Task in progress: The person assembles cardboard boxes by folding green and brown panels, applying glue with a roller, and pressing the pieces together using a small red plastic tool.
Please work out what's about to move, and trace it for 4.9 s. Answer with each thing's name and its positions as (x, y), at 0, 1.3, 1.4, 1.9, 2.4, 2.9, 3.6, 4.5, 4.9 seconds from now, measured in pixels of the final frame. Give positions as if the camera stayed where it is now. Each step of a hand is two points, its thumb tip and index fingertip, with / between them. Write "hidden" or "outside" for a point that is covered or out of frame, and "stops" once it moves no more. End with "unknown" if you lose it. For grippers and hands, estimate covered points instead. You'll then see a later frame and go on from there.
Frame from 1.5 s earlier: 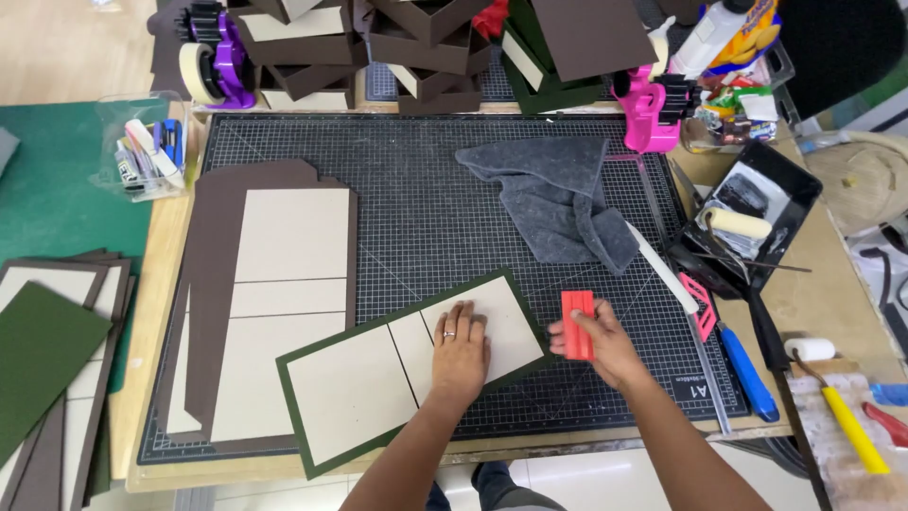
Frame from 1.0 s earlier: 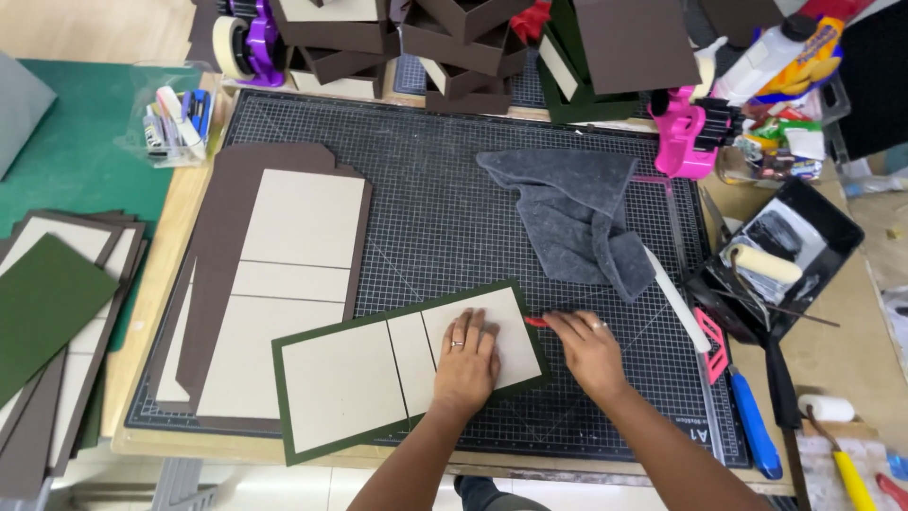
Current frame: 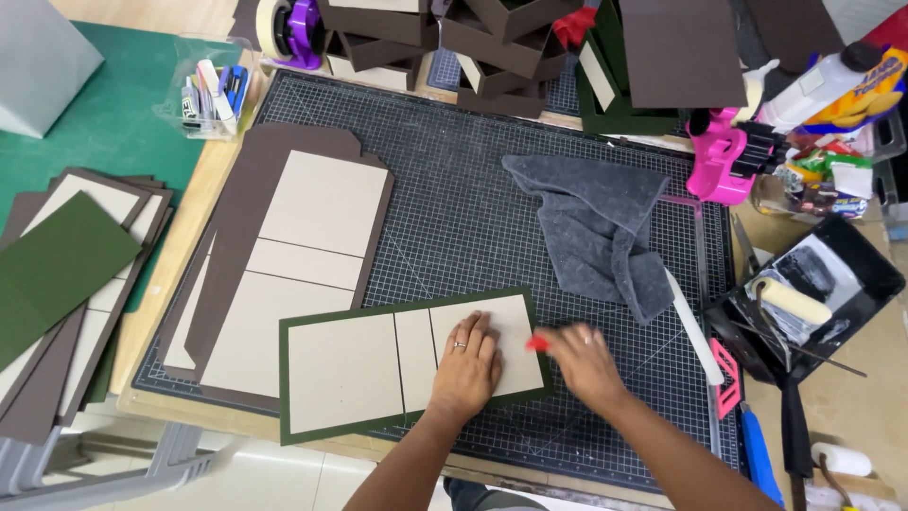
green cover with cream board panels: (413, 363) (412, 362) (412, 364) (414, 364) (414, 363) (415, 363) (409, 367) (355, 412) (434, 396)
small red plastic scraper: (542, 343) (538, 390) (545, 386) (525, 273) (545, 360) (527, 304) (560, 307) stops
grey cloth: (599, 230) (599, 230) (599, 230) (599, 230) (599, 230) (599, 230) (599, 230) (601, 237) (520, 291)
left hand: (499, 355)/(494, 338) (499, 355)/(495, 335) (500, 356)/(496, 337) (499, 355)/(494, 339) (500, 357)/(496, 337) (501, 356)/(495, 338) (540, 457)/(512, 377) (432, 456)/(439, 424) (439, 435)/(444, 427)
right hand: (550, 349)/(535, 332) (556, 399)/(540, 381) (557, 394)/(547, 377) (538, 279)/(528, 266) (554, 369)/(546, 355) (541, 312)/(529, 298) (515, 383)/(540, 354) (637, 294)/(633, 285) (565, 373)/(554, 342)

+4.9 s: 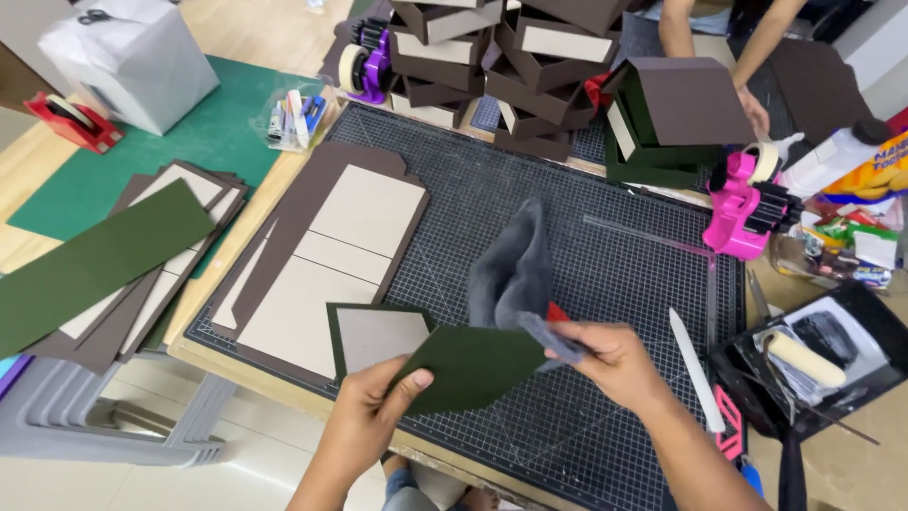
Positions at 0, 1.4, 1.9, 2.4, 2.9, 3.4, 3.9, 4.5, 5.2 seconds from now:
green cover with cream board panels: (433, 363) (343, 256) outside (116, 251) stops
grey cloth: (518, 277) hidden hidden hidden (566, 202) stops
brown cover with cream board panels: (335, 270) (335, 270) (335, 270) (353, 271) (378, 274) (406, 273) (457, 285) (470, 304) (428, 266)
left hand: (429, 378)/(435, 378) (183, 306)/(183, 287) outside (338, 235)/(313, 204) (346, 233)/(321, 207) (375, 187)/(384, 191) (398, 194)/(408, 196) (431, 262)/(419, 260) (459, 256)/(449, 226)

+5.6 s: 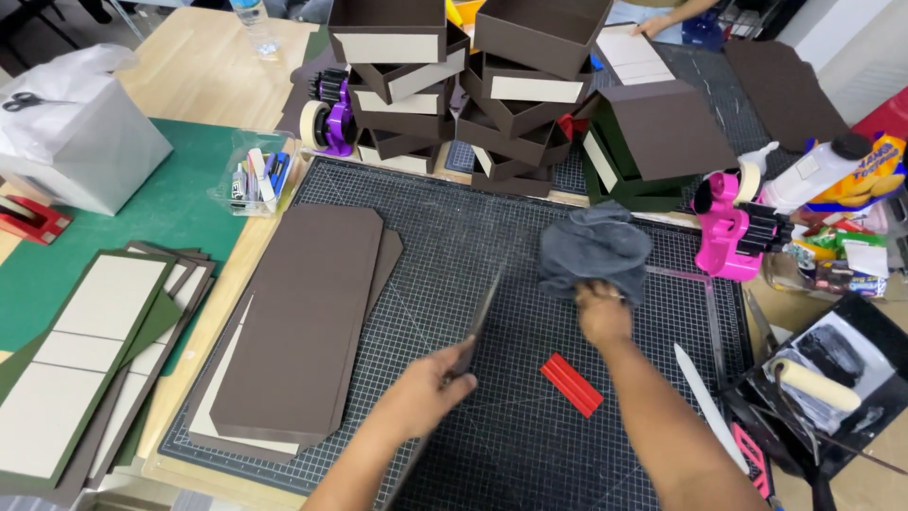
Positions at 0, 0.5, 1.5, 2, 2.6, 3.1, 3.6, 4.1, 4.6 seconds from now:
small red plastic scraper: (572, 385) (562, 391) (530, 284) (477, 388) (463, 418) outside (508, 462) (686, 475) (698, 479)
grey cloth: (596, 253) (669, 278) stops
brown cover with cream board panels: (461, 366) (495, 353) (473, 394) (452, 430) (447, 448) (441, 434) (472, 431) (554, 399) (601, 421)
left hand: (475, 381)/(474, 335) (515, 326)/(507, 316) (517, 353)/(501, 332) (458, 454)/(453, 462) outside outside outside/(448, 503) outside/(565, 453) (591, 439)/(597, 393)
right hand: (582, 303)/(576, 285) (558, 408)/(580, 378) (546, 307)/(536, 269) (500, 416)/(487, 373) (479, 455)/(468, 412) outside outside/(528, 467) (665, 473)/(676, 437) outside/(682, 471)

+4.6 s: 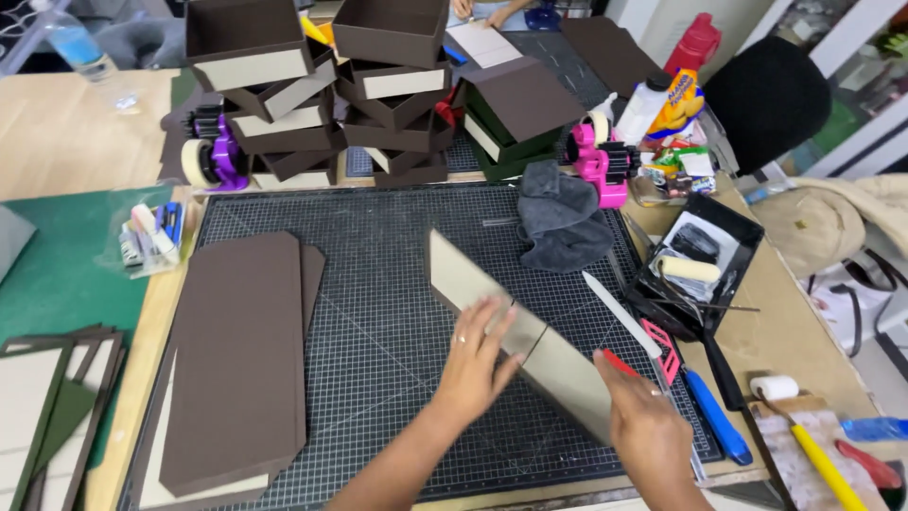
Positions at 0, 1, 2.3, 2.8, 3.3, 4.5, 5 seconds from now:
brown cover with cream board panels: (525, 338) (519, 309) (537, 318) (540, 317) (544, 311) (535, 323) (541, 323)
glue roller with black handle: (690, 268) (690, 268) (724, 206) (687, 207) (686, 222) (735, 284) (720, 262)
left hand: (523, 357)/(513, 313) (536, 294)/(524, 293) (549, 306)/(528, 296) (551, 305)/(533, 296) (555, 302)/(536, 295) (546, 314)/(528, 304) (551, 309)/(534, 299)
right hand: (624, 395)/(598, 355) (544, 363)/(576, 318) (697, 314)/(721, 324) (703, 316)/(725, 324) (720, 285)/(716, 264) (806, 340)/(797, 325) (765, 345)/(763, 321)

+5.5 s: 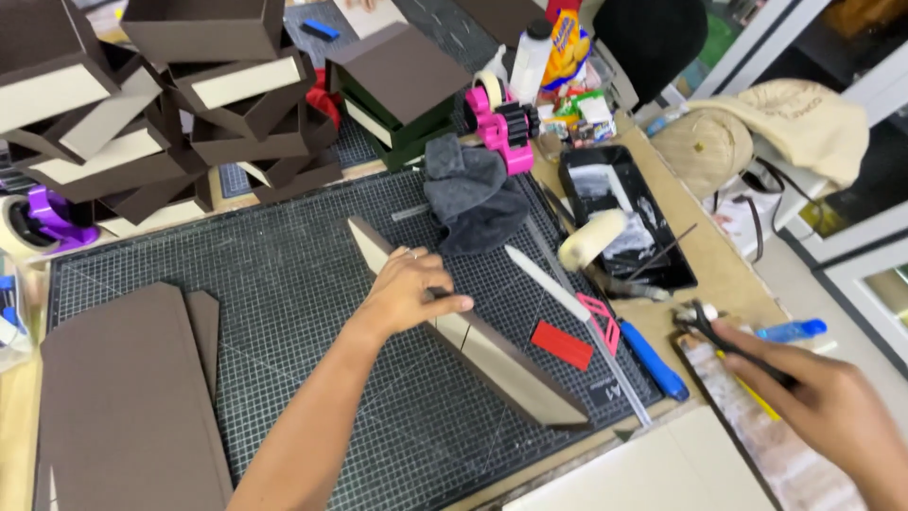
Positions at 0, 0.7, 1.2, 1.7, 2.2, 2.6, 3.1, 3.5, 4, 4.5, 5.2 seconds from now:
brown cover with cream board panels: (465, 332) (461, 336) (461, 339) (447, 331) (461, 346) (465, 334) (461, 331) stops
glue roller with black handle: (592, 238) (533, 368) (537, 372) (481, 334) (390, 272) (356, 227) (342, 218) (341, 213) (436, 278) (433, 283) (477, 311)
left hand: (470, 307)/(443, 305) (466, 294)/(436, 306) (463, 294)/(440, 307) (447, 275)/(455, 274) (338, 245)/(351, 196) (371, 246)/(373, 232) (371, 248)/(371, 232) (374, 249)/(377, 229) (367, 246)/(373, 229) (364, 245)/(368, 232) (415, 287)/(431, 284)
right hand: (731, 376)/(714, 330) (717, 509)/(677, 443) outside/(680, 454) (632, 459)/(606, 411) (516, 371)/(494, 332) (471, 321)/(451, 288) (455, 311)/(437, 276) (455, 303)/(437, 268) (567, 379)/(538, 327) (565, 386)/(537, 337) (618, 446)/(597, 396)

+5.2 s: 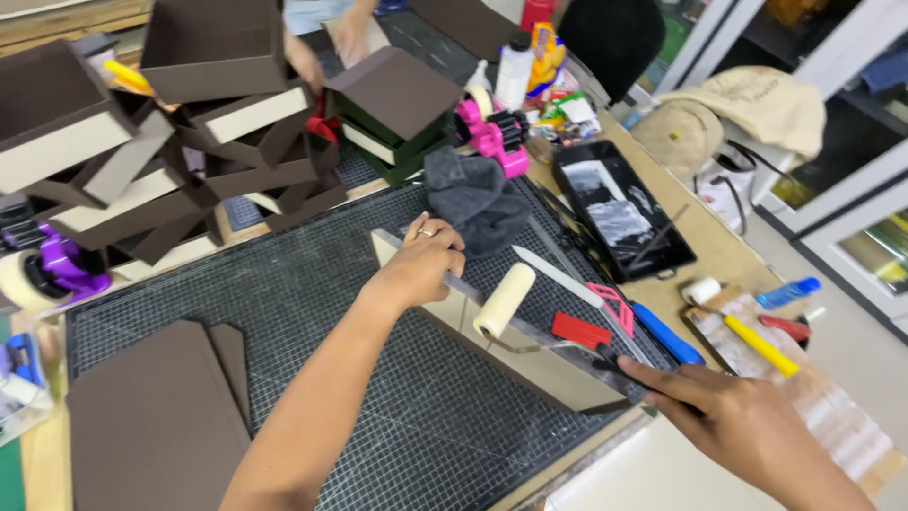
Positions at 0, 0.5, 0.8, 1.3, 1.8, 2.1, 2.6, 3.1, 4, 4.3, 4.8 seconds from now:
brown cover with cream board panels: (482, 326) (490, 329) (490, 327) (493, 325) (496, 324) (499, 324) (499, 324) (503, 323) (452, 311) (417, 345) (360, 480)
glue roller with black handle: (504, 301) (614, 367) (647, 385) (672, 373) (690, 348) (678, 343) (633, 350) (698, 247) (633, 234) stops
left hand: (436, 288)/(451, 284) (509, 337)/(512, 324) (521, 342)/(526, 329) (531, 346)/(539, 336) (535, 346)/(543, 336) (536, 345)/(543, 336) (537, 347)/(544, 337) (538, 347)/(544, 342) (532, 400)/(454, 354) (476, 445)/(382, 446) outside
right hand: (657, 406)/(629, 363) (795, 488)/(751, 433) (841, 509)/(795, 447) (857, 484)/(810, 430) (855, 469)/(817, 416) (843, 461)/(802, 407) (797, 467)/(757, 411) (786, 361)/(771, 321) (517, 419)/(513, 397) (478, 480)/(458, 429) (392, 304)/(394, 256)

